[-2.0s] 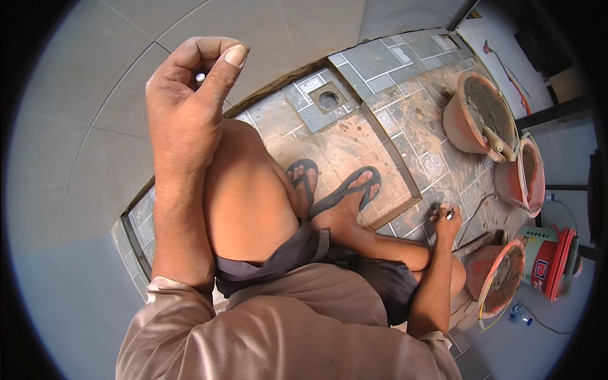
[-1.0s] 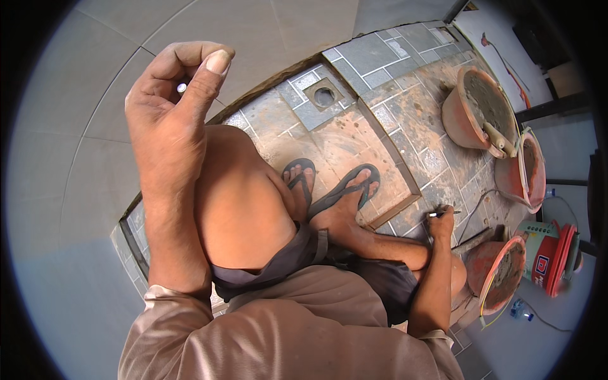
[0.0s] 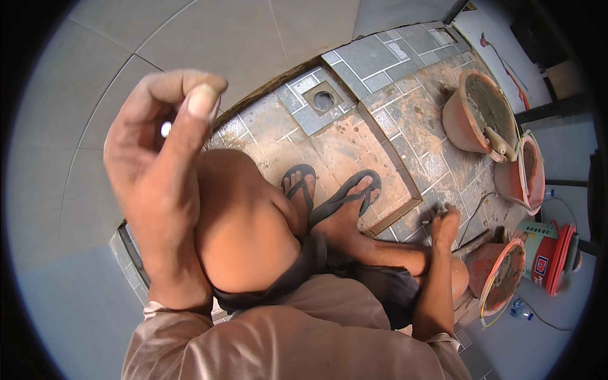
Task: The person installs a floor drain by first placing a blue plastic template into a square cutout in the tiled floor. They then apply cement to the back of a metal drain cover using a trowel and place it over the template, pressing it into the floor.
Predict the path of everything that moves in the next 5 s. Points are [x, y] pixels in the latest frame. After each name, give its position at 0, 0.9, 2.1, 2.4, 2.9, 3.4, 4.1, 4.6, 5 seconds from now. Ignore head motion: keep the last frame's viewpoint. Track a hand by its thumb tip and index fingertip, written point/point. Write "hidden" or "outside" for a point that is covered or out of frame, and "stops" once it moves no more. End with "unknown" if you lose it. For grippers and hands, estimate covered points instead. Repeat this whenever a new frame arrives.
left hand: [205, 95]/[212, 88] [119, 112]/[123, 97] [117, 113]/[119, 98] [122, 114]/[124, 101] [122, 109]/[126, 104] [129, 90]/[135, 92] [97, 141]/[105, 139] [100, 126]/[113, 110] [85, 145]/[95, 133]
right hand: [441, 212]/[446, 204] [332, 110]/[336, 98] [321, 107]/[314, 97] [334, 99]/[329, 91] [317, 109]/[321, 108] [320, 117]/[322, 118] [321, 111]/[321, 112] [340, 137]/[346, 122] [347, 132]/[354, 118]

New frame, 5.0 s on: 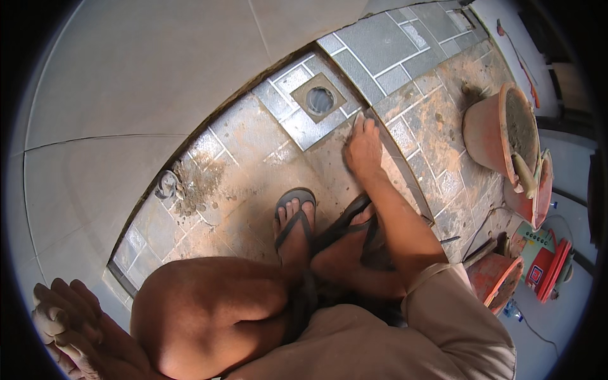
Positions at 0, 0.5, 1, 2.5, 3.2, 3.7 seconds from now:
square metal floor drain with blue film: hidden hidden [415, 377] [440, 357] [468, 347] [465, 345]
left hand: [55, 325]/[50, 300] [59, 331]/[44, 301] outside/[372, 344] [445, 335]/[462, 318] [460, 311]/[460, 300] [458, 288]/[459, 286]
right hand: [353, 136]/[362, 118] [308, 180]/[312, 180] [425, 297]/[429, 291] [444, 356]/[439, 334] [430, 323]/[481, 309] [458, 314]/[478, 298]

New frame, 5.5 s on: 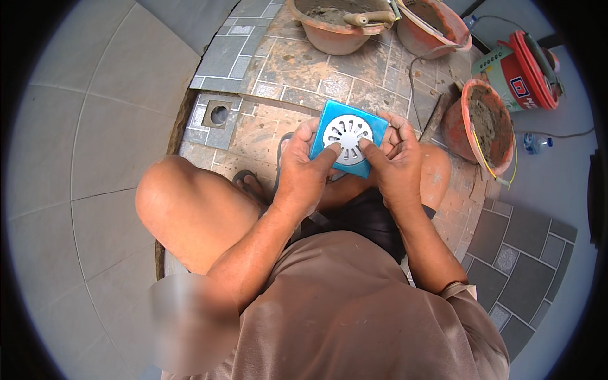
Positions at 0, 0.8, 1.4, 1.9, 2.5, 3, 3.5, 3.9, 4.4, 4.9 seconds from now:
square metal floor drain with blue film: [349, 140] [346, 144] [338, 151] [340, 152] [334, 154] [336, 155] [342, 150] [349, 142] [354, 137] [356, 135]
left hand: [339, 149]/[332, 121] [317, 123]/[340, 113] [316, 127]/[341, 122] [317, 129]/[340, 124] [317, 129]/[340, 125] [321, 128]/[343, 128] [324, 131]/[344, 130] [319, 126]/[338, 123] [342, 136]/[351, 118] [324, 117]/[344, 115]
right hand: [362, 142]/[377, 113] [354, 150]/[360, 135] [348, 157]/[350, 147] [347, 162]/[348, 151] [338, 150]/[345, 140] [343, 151]/[347, 142] [347, 147]/[354, 139] [371, 134]/[374, 116] [382, 142]/[383, 113] [376, 140]/[380, 126]

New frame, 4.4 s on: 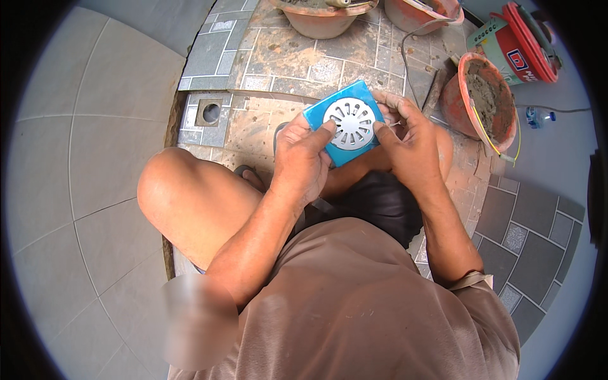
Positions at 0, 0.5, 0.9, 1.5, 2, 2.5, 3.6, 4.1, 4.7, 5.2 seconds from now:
square metal floor drain with blue film: [347, 123] [347, 121] [346, 118] [337, 121] [340, 123] [349, 127] [348, 131] [348, 124] [369, 129] [376, 128]
left hand: [333, 124]/[342, 104] [312, 106]/[334, 101] [323, 111]/[340, 97] [344, 130]/[330, 100] [342, 126]/[331, 101] [324, 117]/[340, 106] [343, 140]/[340, 113] [336, 125]/[343, 107] [362, 149]/[359, 111] [372, 170]/[359, 119]
right hand: [376, 126]/[375, 95] [370, 125]/[372, 110] [352, 117]/[355, 110] [362, 118]/[364, 114] [365, 120]/[365, 116] [359, 136]/[361, 114] [364, 137]/[366, 120] [355, 136]/[375, 99] [412, 122]/[362, 112] [412, 113]/[368, 94]

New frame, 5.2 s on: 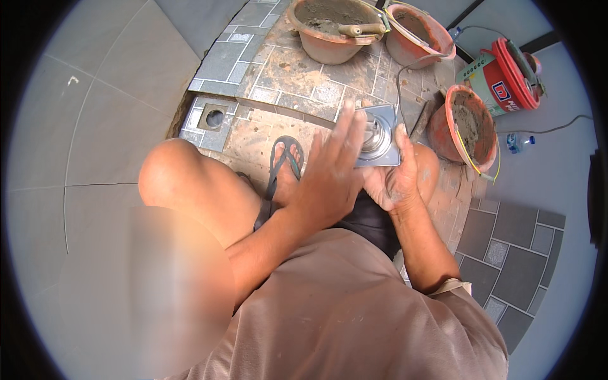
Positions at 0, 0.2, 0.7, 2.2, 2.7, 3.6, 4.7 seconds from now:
square metal floor drain with blue film: [374, 136] [378, 133] [315, 103] [223, 113] [223, 110] [217, 115] [220, 110]
left hand: [371, 168]/[364, 122] [342, 198]/[342, 169] [217, 93]/[224, 84] [208, 116]/[212, 118] [203, 108]/[209, 112] [192, 119]/[209, 123] [202, 119]/[213, 117]
right hand: [405, 123]/[369, 108] [410, 128]/[366, 115] [321, 98]/[310, 80] [235, 110]/[237, 108] [237, 104]/[236, 105] [227, 106]/[226, 109] [233, 107]/[227, 112]

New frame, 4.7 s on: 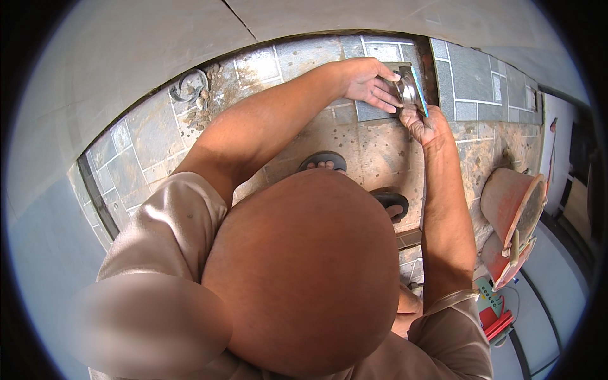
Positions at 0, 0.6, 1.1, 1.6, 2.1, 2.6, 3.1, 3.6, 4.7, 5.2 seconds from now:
square metal floor drain with blue film: [411, 91] [415, 86] [409, 87] [407, 88] [398, 83] [404, 85] [402, 83] [397, 79] [391, 84] [392, 84]
left hand: [398, 77]/[398, 84] [404, 79]/[397, 85] [398, 70]/[395, 82] [397, 66]/[397, 80] [393, 61]/[394, 69] [395, 61]/[392, 76] [395, 60]/[388, 72] [387, 68]/[382, 71] [375, 79]/[366, 77] [378, 87]/[375, 67]
right hand: [415, 101]/[406, 94] [417, 103]/[408, 96] [418, 101]/[407, 93] [416, 96]/[406, 89] [416, 86]/[410, 85] [416, 88]/[410, 85] [415, 83]/[412, 83] [408, 86]/[409, 79] [384, 106]/[410, 105] [389, 104]/[409, 102]

